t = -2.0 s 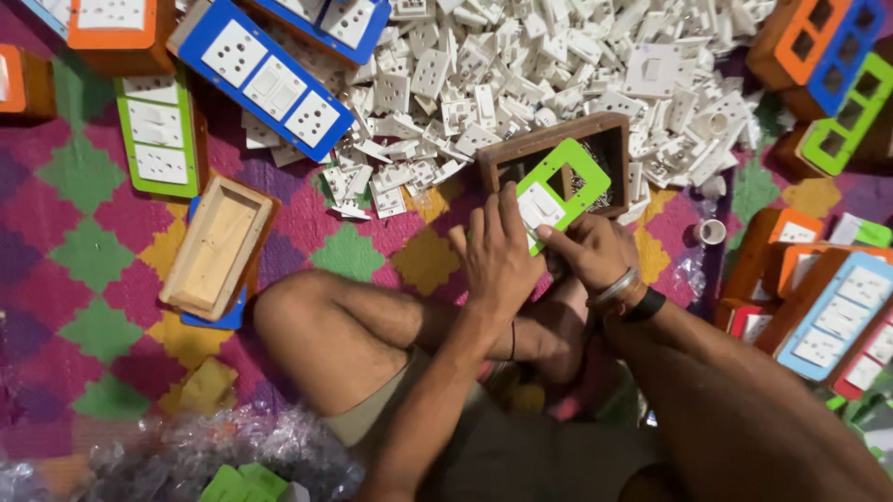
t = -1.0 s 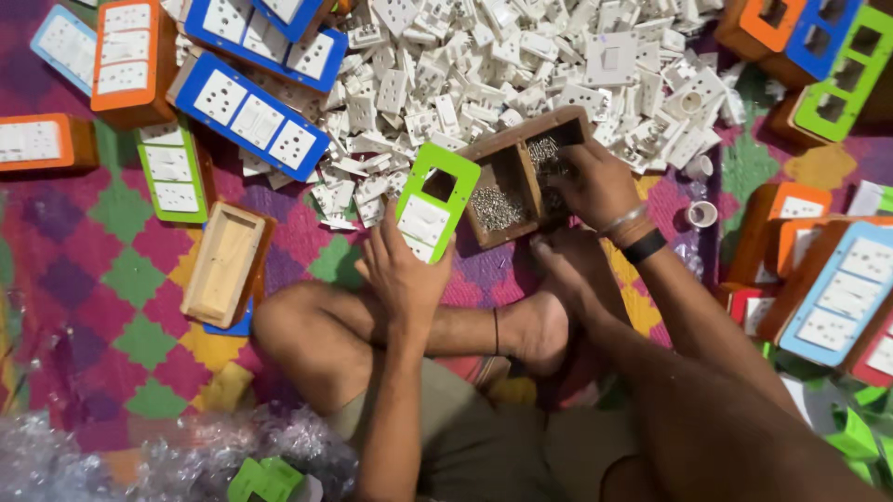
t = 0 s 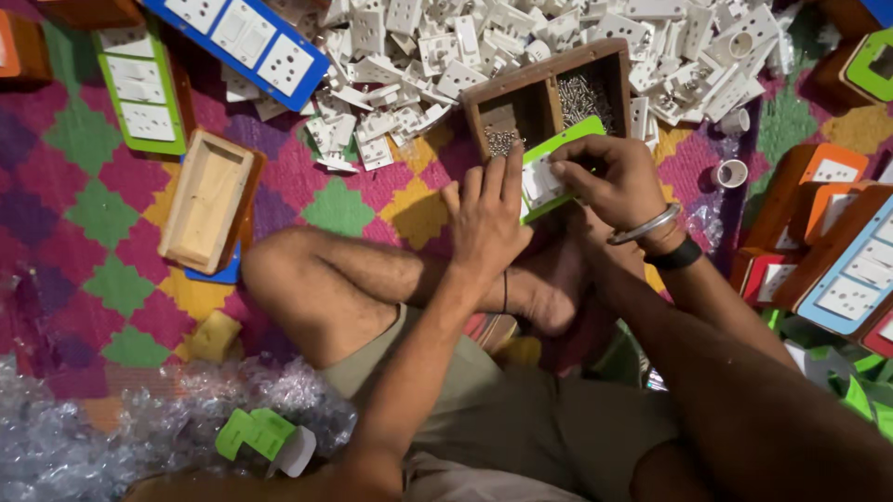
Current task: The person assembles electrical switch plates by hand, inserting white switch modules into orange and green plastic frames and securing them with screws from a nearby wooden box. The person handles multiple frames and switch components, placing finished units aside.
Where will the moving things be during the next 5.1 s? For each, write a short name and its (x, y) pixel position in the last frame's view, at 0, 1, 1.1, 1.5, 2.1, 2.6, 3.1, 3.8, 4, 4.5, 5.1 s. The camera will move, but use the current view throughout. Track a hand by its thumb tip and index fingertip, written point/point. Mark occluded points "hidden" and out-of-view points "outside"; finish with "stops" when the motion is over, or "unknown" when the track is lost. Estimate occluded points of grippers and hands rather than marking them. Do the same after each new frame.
green switch plate with white modules and one empty slot: (550, 173) (525, 197) (520, 211) (519, 215) (487, 154) (487, 154) (531, 181) (524, 171) (534, 170) (534, 187) (517, 149)
left hand: (515, 216)/(517, 142) (528, 224)/(496, 180) (507, 198)/(499, 183) (505, 207)/(504, 198) (498, 198)/(449, 136) (494, 196)/(447, 133) (508, 230)/(500, 150) (525, 216)/(485, 147) (527, 212)/(491, 156) (503, 192)/(497, 169) (512, 212)/(516, 150)
right hand: (559, 167)/(559, 160) (575, 172)/(563, 175) (566, 178)/(557, 184) (560, 181)/(553, 185) (583, 118)/(585, 115) (590, 113)/(595, 105) (527, 183)/(524, 170) (583, 143)/(600, 131) (594, 150)/(586, 153) (590, 151)/(582, 159) (599, 102)/(578, 121)

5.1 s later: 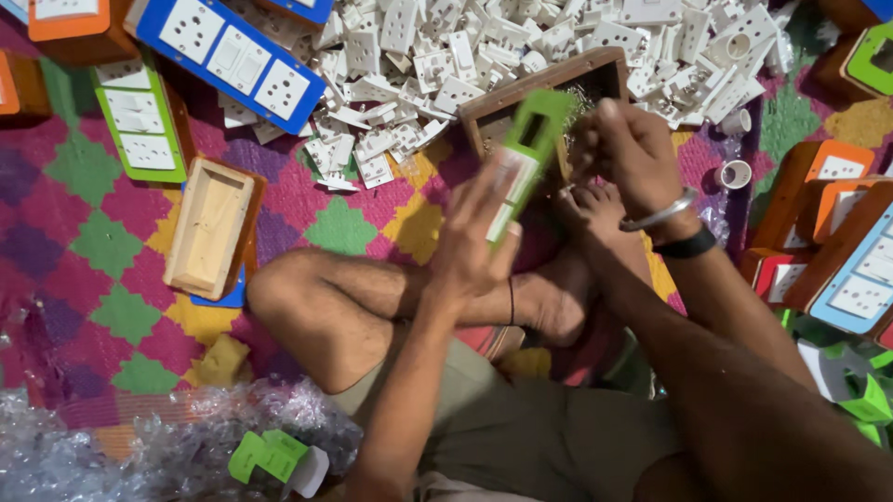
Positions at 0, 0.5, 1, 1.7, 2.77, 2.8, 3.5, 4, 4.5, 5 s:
green switch plate with white modules and one empty slot: (520, 165) (454, 145) (469, 148) (494, 153) (493, 157) (493, 157) (470, 150) (472, 148) stops
left hand: (518, 227)/(519, 167) (431, 195)/(452, 153) (439, 192)/(469, 154) (460, 196)/(493, 173) (459, 198)/(487, 184) (459, 198)/(487, 184) (433, 188)/(461, 160) (438, 191)/(467, 158) (444, 191)/(472, 168) (445, 192)/(472, 176)
right hand: (601, 113)/(580, 133) (514, 179)/(509, 170) (518, 173)/(526, 170) (524, 150)/(520, 156) (514, 160)/(527, 160) (514, 160)/(528, 161) (522, 190)/(502, 152) (529, 173)/(528, 166) (513, 182)/(509, 170) (516, 173)/(521, 163)

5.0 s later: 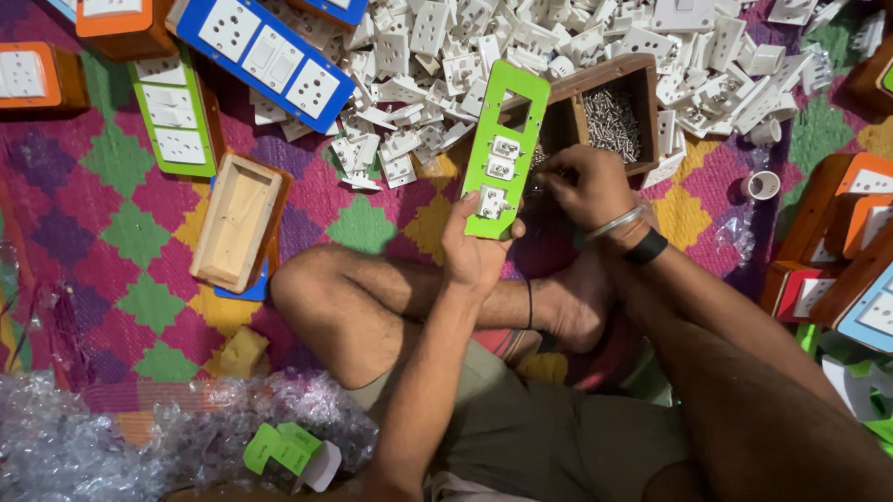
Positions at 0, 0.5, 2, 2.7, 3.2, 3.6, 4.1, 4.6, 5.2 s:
green switch plate with white modules and one empty slot: (504, 149) (511, 152) (492, 146) (475, 137) (494, 144) (535, 162) (543, 170) stops
left hand: (471, 194)/(497, 178) (482, 195)/(510, 181) (453, 185)/(483, 165) (444, 183)/(470, 165) (463, 186)/(493, 169) (506, 203)/(514, 157) (520, 208)/(530, 161) stops
right hand: (541, 177)/(546, 168) (535, 174)/(531, 177) (535, 199)/(520, 171) (543, 177)/(548, 164) (539, 187)/(534, 181) (563, 154)/(559, 149) (560, 163)/(557, 160) (550, 167)/(560, 161) (547, 163)/(560, 161)

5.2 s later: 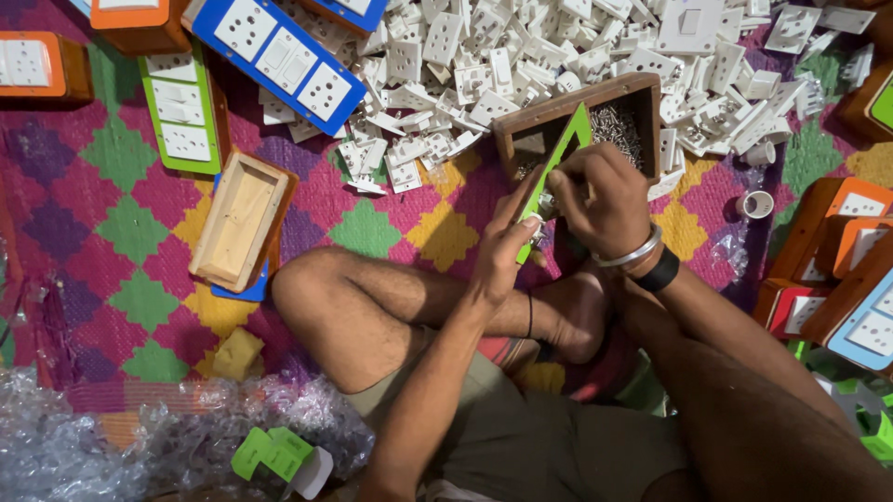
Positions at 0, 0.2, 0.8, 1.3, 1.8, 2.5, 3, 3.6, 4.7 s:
right hand: (554, 173)/(567, 172) (553, 173)/(566, 169) (555, 181)/(566, 175) (574, 174)/(574, 170) (570, 177)/(565, 174) (564, 177)/(568, 173) (556, 178)/(568, 175) (558, 176)/(571, 176) (567, 176)/(575, 176)

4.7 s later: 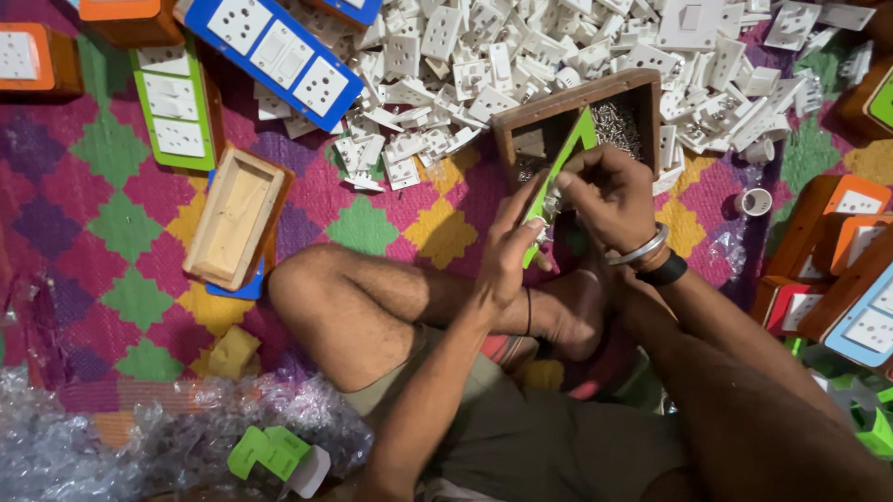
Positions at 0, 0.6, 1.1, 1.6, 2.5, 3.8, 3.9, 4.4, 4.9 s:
green switch plate with white modules and one empty slot: (554, 184) (554, 185) (556, 185) (509, 159) (513, 160) (532, 172) (534, 173) (529, 171) (522, 168)
left hand: (538, 224)/(544, 176) (540, 226)/(548, 180) (533, 219)/(540, 177) (478, 191)/(485, 163) (485, 190)/(488, 169) (508, 199)/(512, 175) (510, 201)/(515, 179) (506, 200)/(510, 181) (499, 194)/(504, 174)
right hand: (566, 173)/(574, 172) (569, 176)/(578, 175) (578, 163)/(588, 162) (544, 188)/(545, 178) (551, 188)/(547, 178) (538, 186)/(541, 173) (541, 187)/(544, 174) (535, 184)/(533, 177) (520, 185)/(526, 167)

